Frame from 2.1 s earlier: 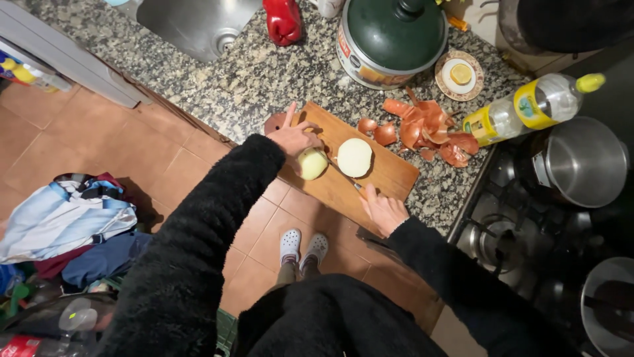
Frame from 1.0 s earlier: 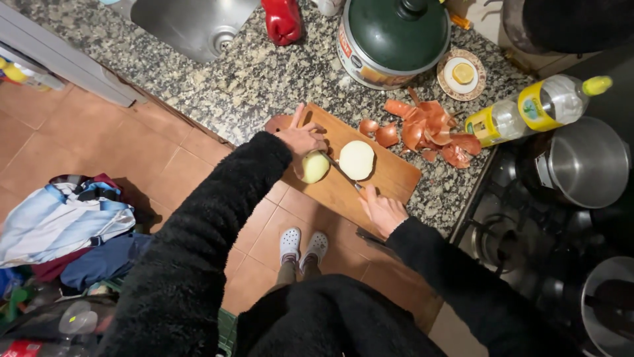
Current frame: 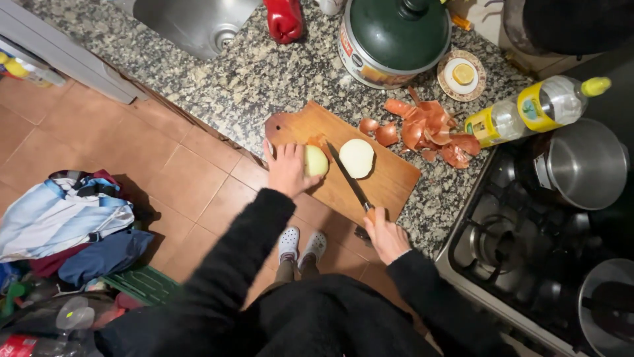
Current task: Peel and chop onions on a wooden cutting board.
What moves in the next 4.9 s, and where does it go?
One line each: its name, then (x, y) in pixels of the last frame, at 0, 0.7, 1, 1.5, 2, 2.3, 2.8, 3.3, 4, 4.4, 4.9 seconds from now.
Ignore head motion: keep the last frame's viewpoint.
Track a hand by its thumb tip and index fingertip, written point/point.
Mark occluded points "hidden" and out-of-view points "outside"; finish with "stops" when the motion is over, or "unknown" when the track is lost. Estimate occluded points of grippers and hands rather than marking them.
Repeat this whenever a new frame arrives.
kitchen knife with wooden handle: (357, 188) (338, 170) (335, 169) (339, 174) (332, 168) (338, 178) (339, 175) (333, 170) (343, 178) (337, 173) (345, 189)
right hand: (366, 221)/(379, 216) (349, 200)/(361, 194) (344, 195)/(356, 190) (350, 202)/(364, 199) (342, 197)/(355, 193) (348, 205)/(361, 202) (353, 207)/(366, 202) (345, 198)/(357, 192) (356, 209)/(369, 205) (349, 204)/(362, 199) (358, 215)/(369, 210)

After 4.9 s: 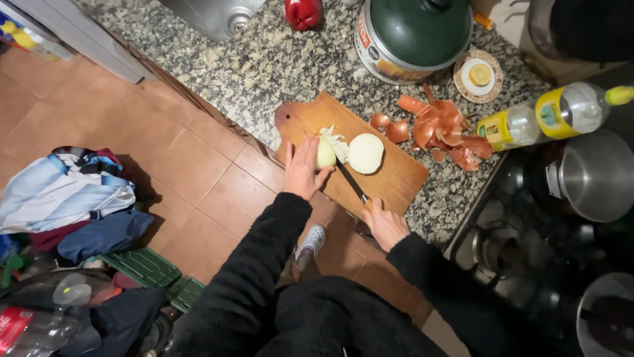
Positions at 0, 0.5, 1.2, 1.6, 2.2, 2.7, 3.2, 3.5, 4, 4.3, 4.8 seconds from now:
kitchen knife with wooden handle: (354, 184) (349, 173) (356, 187) (348, 173) (343, 178) (348, 174) (335, 162) (351, 188) (346, 174) (344, 171) (340, 168)
right hand: (365, 212)/(377, 208) (360, 206)/(373, 202) (367, 217)/(380, 213) (359, 206)/(370, 201) (350, 204)/(361, 198) (358, 207)/(372, 203) (342, 190)/(354, 184) (361, 216)/(373, 212) (357, 206)/(368, 201) (353, 203)/(367, 198) (352, 198)/(364, 191)

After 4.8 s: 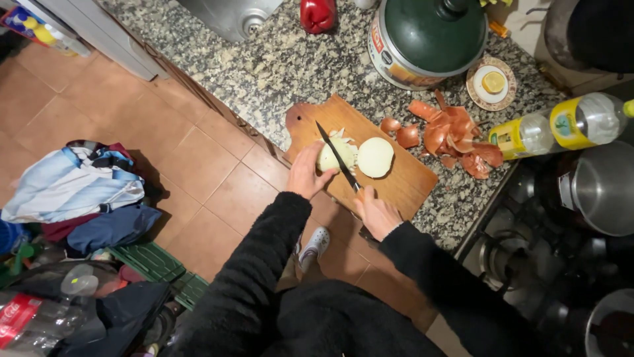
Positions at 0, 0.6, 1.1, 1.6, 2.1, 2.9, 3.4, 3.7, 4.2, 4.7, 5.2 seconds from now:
kitchen knife with wooden handle: (346, 171) (361, 195) (357, 181) (350, 172) (347, 169) (360, 192) (351, 175) (350, 174) (349, 173) (344, 174) (350, 184)
right hand: (357, 202)/(369, 195) (372, 224)/(385, 220) (368, 213)/(381, 209) (360, 205)/(373, 202) (357, 201)/(370, 196) (371, 221)/(384, 219) (363, 207)/(376, 201) (361, 207)/(373, 200) (360, 205)/(373, 199) (354, 205)/(366, 199) (360, 213)/(374, 208)

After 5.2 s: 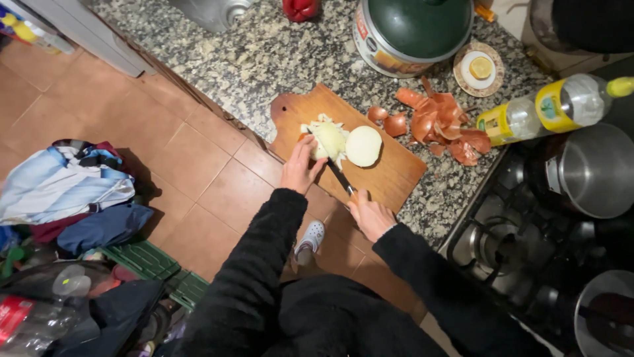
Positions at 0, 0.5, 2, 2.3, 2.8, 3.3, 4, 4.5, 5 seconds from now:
kitchen knife with wooden handle: (340, 176) (338, 183) (335, 166) (329, 160) (332, 165) (325, 157) (331, 168) (321, 157) (336, 165)
left hand: (325, 160)/(314, 144) (321, 163)/(312, 146) (318, 162)/(309, 138) (316, 162)/(308, 137) (317, 162)/(304, 136) (316, 161)/(305, 136) (316, 160)/(305, 140) (315, 161)/(305, 142) (313, 162)/(301, 143)
right hand: (350, 205)/(364, 199) (347, 212)/(359, 207) (347, 198)/(360, 193) (340, 190)/(352, 184) (343, 197)/(356, 193) (335, 188)/(349, 183) (342, 199)/(355, 195) (331, 186)/(345, 178) (349, 196)/(362, 189)

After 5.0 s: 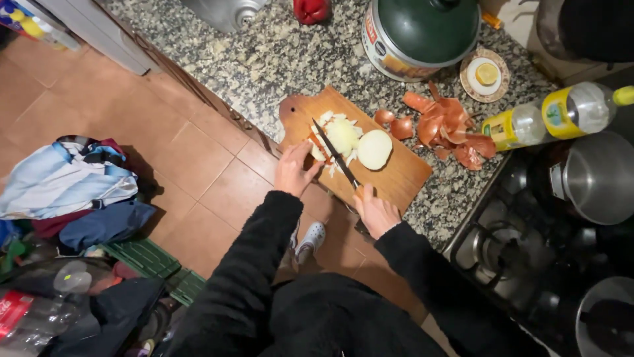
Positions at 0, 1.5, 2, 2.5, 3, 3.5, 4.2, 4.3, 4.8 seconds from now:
kitchen knife with wooden handle: (344, 168) (337, 170) (330, 165) (340, 170) (335, 173) (329, 167) (338, 172) (337, 171) (332, 170)
left hand: (321, 164)/(310, 145) (311, 169)/(315, 157) (313, 168)/(317, 158) (318, 167)/(316, 157) (314, 167)/(314, 159) (312, 170)/(315, 159) stops
right hand: (355, 199)/(368, 193) (354, 199)/(364, 189) (346, 194)/(356, 182) (356, 200)/(366, 193) (353, 201)/(363, 193) (342, 194)/(353, 187) (356, 198)/(367, 191) (356, 199)/(366, 192) (350, 199)/(360, 190)

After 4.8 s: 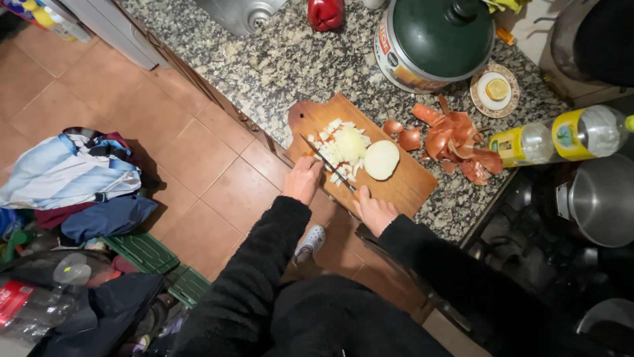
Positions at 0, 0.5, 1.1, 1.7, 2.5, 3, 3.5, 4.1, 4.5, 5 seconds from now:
kitchen knife with wooden handle: (338, 174) (359, 170) (359, 173) (361, 174) (336, 160) (306, 149) (303, 156) stops
left hand: (317, 174)/(321, 166) (300, 148)/(310, 137) (310, 143)/(313, 138) (318, 133)/(319, 131) (323, 131)/(320, 127) (306, 127)/(309, 119) (302, 123)/(302, 116) (302, 123)/(300, 120) stops
right hand: (355, 203)/(365, 195) (373, 200)/(386, 192) (373, 205)/(386, 199) (374, 207)/(388, 201) (328, 191)/(343, 195) (288, 176)/(305, 184) (288, 186)/(302, 194) (291, 184)/(302, 189) stops

